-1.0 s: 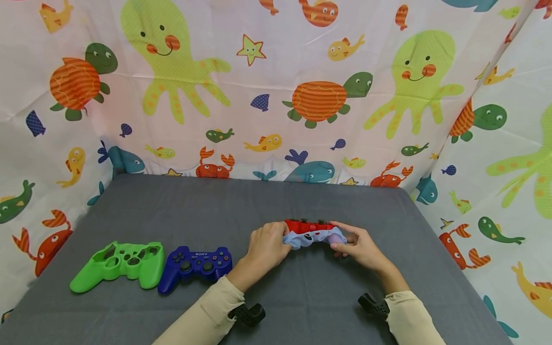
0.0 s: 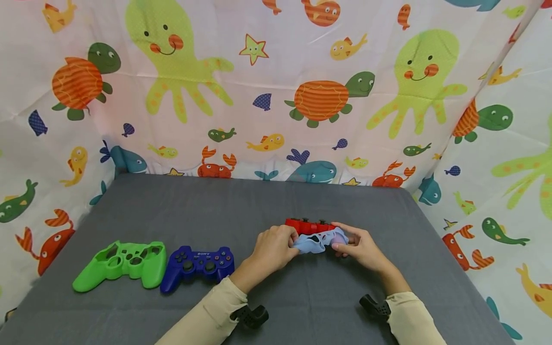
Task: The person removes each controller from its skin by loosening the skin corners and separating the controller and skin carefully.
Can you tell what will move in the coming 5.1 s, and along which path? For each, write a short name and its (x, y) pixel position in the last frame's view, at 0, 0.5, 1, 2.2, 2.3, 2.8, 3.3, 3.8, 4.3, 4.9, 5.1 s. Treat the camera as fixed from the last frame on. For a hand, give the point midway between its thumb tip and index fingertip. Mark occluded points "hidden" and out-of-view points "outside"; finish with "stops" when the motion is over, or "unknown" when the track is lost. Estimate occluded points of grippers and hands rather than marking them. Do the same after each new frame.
left hand: (298, 244) (310, 248) (311, 242) (299, 230) stops
right hand: (335, 233) (334, 234) (335, 234) (336, 236) (336, 236) (334, 236) (335, 237) (337, 239) (337, 241) (339, 245) (340, 245)

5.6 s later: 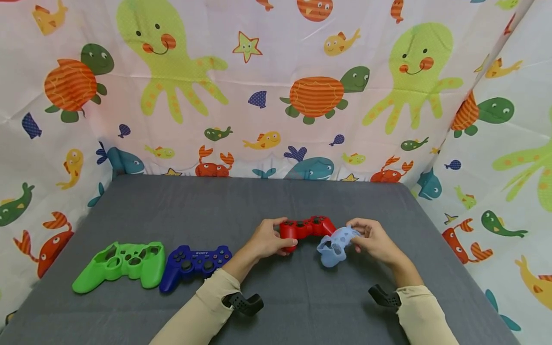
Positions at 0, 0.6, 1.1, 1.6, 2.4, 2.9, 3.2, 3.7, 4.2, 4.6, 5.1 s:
red game controller: (307, 228) (309, 234) (307, 244) stops
light blue silicone controller skin: (337, 244) (356, 226) (362, 222) (364, 220) (358, 221) (345, 216) (333, 219) (323, 219) (314, 221) (314, 219) (308, 219)
left hand: (294, 229) (295, 234) (293, 244) (291, 243) (291, 231) (309, 230) (307, 231) (303, 226) (297, 222) (294, 217) (289, 212)
right hand: (347, 235) (368, 215) (375, 214) (377, 212) (370, 213) (359, 210) (346, 212) (336, 214) (328, 213) (338, 215) (333, 218)

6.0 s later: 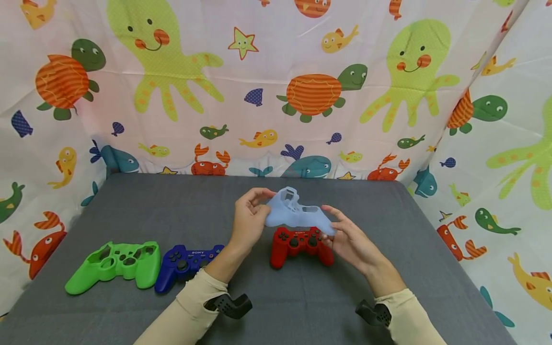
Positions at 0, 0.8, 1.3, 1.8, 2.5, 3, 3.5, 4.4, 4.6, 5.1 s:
light blue silicone controller skin: (298, 214) (308, 219) (304, 222) (307, 218) (304, 218) (308, 219) (319, 221) (344, 223) (349, 224) (358, 228)
left hand: (274, 201) (289, 207) (285, 205) (289, 204) (287, 208) (290, 212) (301, 218) (326, 221) (331, 222) (342, 226)
right hand: (327, 214) (334, 211) (330, 221) (335, 216) (329, 216) (334, 215) (341, 215) (359, 216) (363, 217) (372, 220)

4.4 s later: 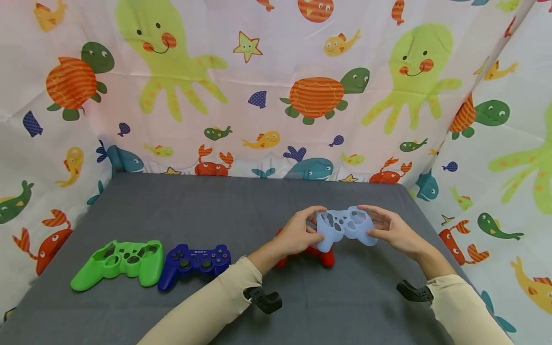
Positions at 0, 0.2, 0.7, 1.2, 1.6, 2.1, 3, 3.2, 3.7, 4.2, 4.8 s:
light blue silicone controller skin: (345, 225) (350, 226) (360, 230) (372, 234) (378, 239) (389, 243) (409, 252) (410, 254) (410, 256) (407, 255) (405, 257)
left hand: (327, 222) (333, 224) (343, 227) (358, 233) (363, 236) (371, 242) (393, 245) (396, 246) (395, 250) (390, 251) (381, 250)
right hand: (360, 218) (365, 220) (373, 222) (385, 226) (391, 230) (401, 234) (415, 242) (415, 243) (417, 246) stops

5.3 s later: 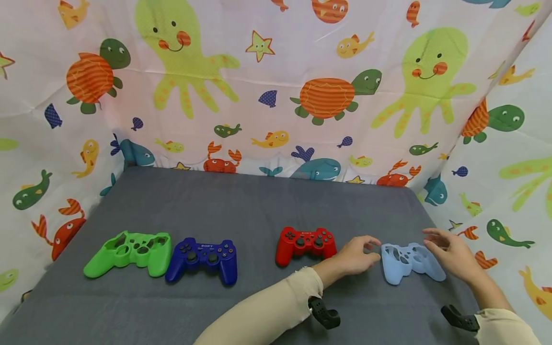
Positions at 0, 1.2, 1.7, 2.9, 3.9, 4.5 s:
red game controller: (307, 242) (307, 242) (307, 242) (307, 243) (308, 243) (319, 241)
left hand: (381, 249) (330, 227) (300, 225) (288, 238) (289, 239) (300, 239)
right hand: (421, 236) (362, 232) (342, 236) (331, 242) (331, 243) (341, 241)

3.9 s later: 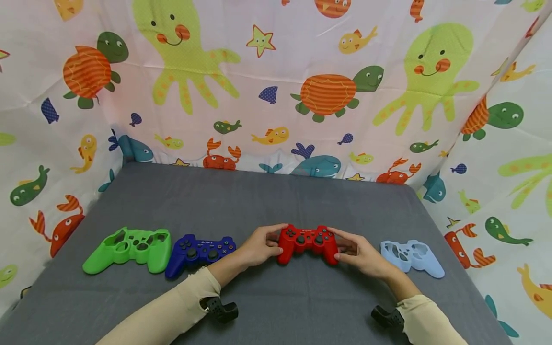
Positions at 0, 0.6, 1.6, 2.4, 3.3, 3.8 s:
red game controller: (308, 241) (320, 238) (342, 241) (354, 247) (355, 254) (355, 255)
left hand: (289, 236) (300, 236) (322, 238) (333, 243) (334, 250) (334, 251)
right hand: (331, 240) (341, 238) (362, 240) (374, 246) (374, 252) (376, 253)

